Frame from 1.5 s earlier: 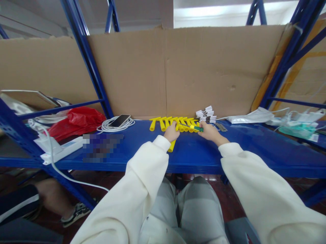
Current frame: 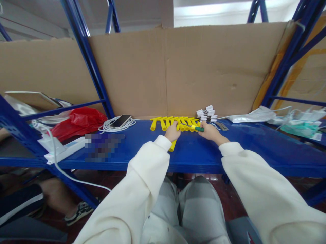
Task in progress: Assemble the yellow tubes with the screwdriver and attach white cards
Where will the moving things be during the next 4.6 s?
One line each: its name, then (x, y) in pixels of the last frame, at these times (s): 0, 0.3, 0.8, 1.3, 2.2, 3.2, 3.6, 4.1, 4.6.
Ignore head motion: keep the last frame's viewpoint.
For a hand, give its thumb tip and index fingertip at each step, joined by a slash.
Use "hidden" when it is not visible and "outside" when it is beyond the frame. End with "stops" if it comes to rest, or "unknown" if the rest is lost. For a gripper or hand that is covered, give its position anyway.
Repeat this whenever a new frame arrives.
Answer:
green and yellow screwdriver: (198, 128) (197, 128) (197, 129) (196, 131) (194, 136) stops
yellow T-shaped tube handle: (174, 142) (174, 142) (174, 142) (174, 141) (180, 138) (177, 140) (177, 140) (194, 132) (212, 129)
left hand: (178, 130)/(178, 123) (178, 130)/(178, 123) (178, 131)/(178, 123) (178, 129)/(177, 120) (187, 131)/(190, 121) (184, 128)/(184, 118) (184, 128)/(184, 118) (201, 123)/(200, 116) (216, 123)/(217, 121)
right hand: (200, 132)/(198, 128) (199, 132)/(198, 130) (199, 132)/(197, 130) (199, 134)/(197, 131) (192, 124)/(192, 125) (220, 127)/(218, 127) (220, 130)/(219, 131) (224, 121)/(223, 120) (226, 120)/(225, 117)

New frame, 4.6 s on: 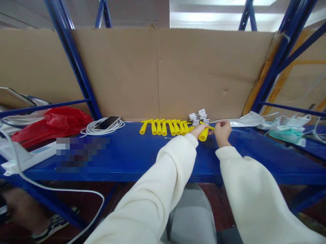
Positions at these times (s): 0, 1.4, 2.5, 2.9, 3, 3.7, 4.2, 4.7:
yellow T-shaped tube handle: (205, 133) (175, 130) (170, 132) stops
left hand: (209, 127)/(210, 125) (172, 132)/(184, 127) (170, 132)/(182, 126) (171, 133)/(182, 127) (171, 133)/(182, 128) (174, 134)/(184, 128) (177, 134)/(187, 128) (176, 133)/(185, 127)
right hand: (219, 124)/(218, 122) (189, 130)/(190, 132) (212, 123)/(210, 125) (214, 125)/(218, 126) (215, 125)/(219, 128) (197, 125)/(195, 117) (193, 126)/(188, 125) (197, 127)/(199, 123)

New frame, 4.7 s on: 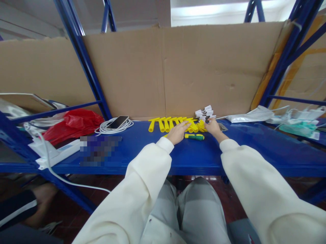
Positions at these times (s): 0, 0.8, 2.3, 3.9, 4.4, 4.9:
yellow T-shaped tube handle: (179, 129) (183, 128) (152, 121) (147, 124) (148, 124) (159, 125)
left hand: (183, 130)/(191, 124) (182, 129)/(188, 118) (152, 124)/(152, 121) (150, 127)/(148, 122) (152, 127)/(150, 124) unknown
right hand: (203, 123)/(204, 120) (190, 125)/(188, 123) (199, 122)/(198, 118) (201, 123)/(197, 123) stops

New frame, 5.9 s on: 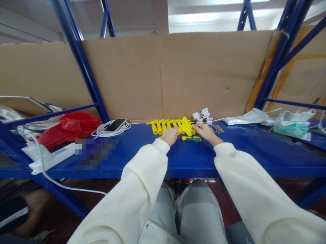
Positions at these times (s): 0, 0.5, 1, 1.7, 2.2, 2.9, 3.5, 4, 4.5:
green and yellow screwdriver: (190, 139) (190, 139) (189, 138) (203, 137) stops
metal scraper blade: hidden hidden hidden hidden hidden hidden (217, 126) (184, 124) (186, 126)
left hand: (175, 133)/(176, 130) (178, 131)/(180, 125) (175, 132)/(180, 123) (179, 133)/(185, 126) (182, 135)/(187, 128) (183, 136)/(187, 130) (182, 136)/(187, 129) (179, 133)/(183, 126) (178, 133)/(182, 126)
right hand: (192, 126)/(192, 130) (188, 127)/(192, 130) (185, 133)/(189, 136) (201, 139)/(203, 137) (216, 128)/(216, 128) (219, 127)/(224, 129) (219, 127)/(221, 126) (189, 124)/(191, 126) (189, 130)/(191, 131)

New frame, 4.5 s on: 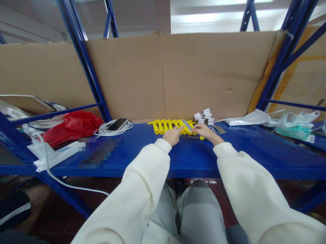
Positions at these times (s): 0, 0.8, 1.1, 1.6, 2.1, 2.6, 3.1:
metal scraper blade: (187, 126) (190, 127) (192, 128) (194, 132) (191, 128) stops
left hand: (179, 133)/(183, 126) (179, 134)/(186, 127) (178, 135)/(188, 128) (181, 135)/(192, 130) (178, 134)/(188, 127) stops
right hand: (191, 130)/(192, 131) (190, 129)/(193, 132) (189, 129)/(191, 132) (191, 126)/(192, 129) (207, 126)/(204, 126) (202, 132)/(200, 128) (202, 132)/(197, 128)

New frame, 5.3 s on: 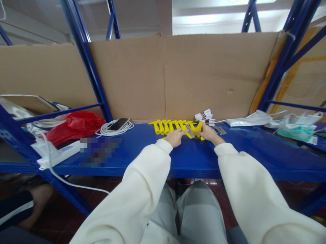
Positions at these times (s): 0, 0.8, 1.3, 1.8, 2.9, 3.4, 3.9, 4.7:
yellow plastic clamp plate: hidden (201, 122) (199, 123) (191, 131) (191, 132) stops

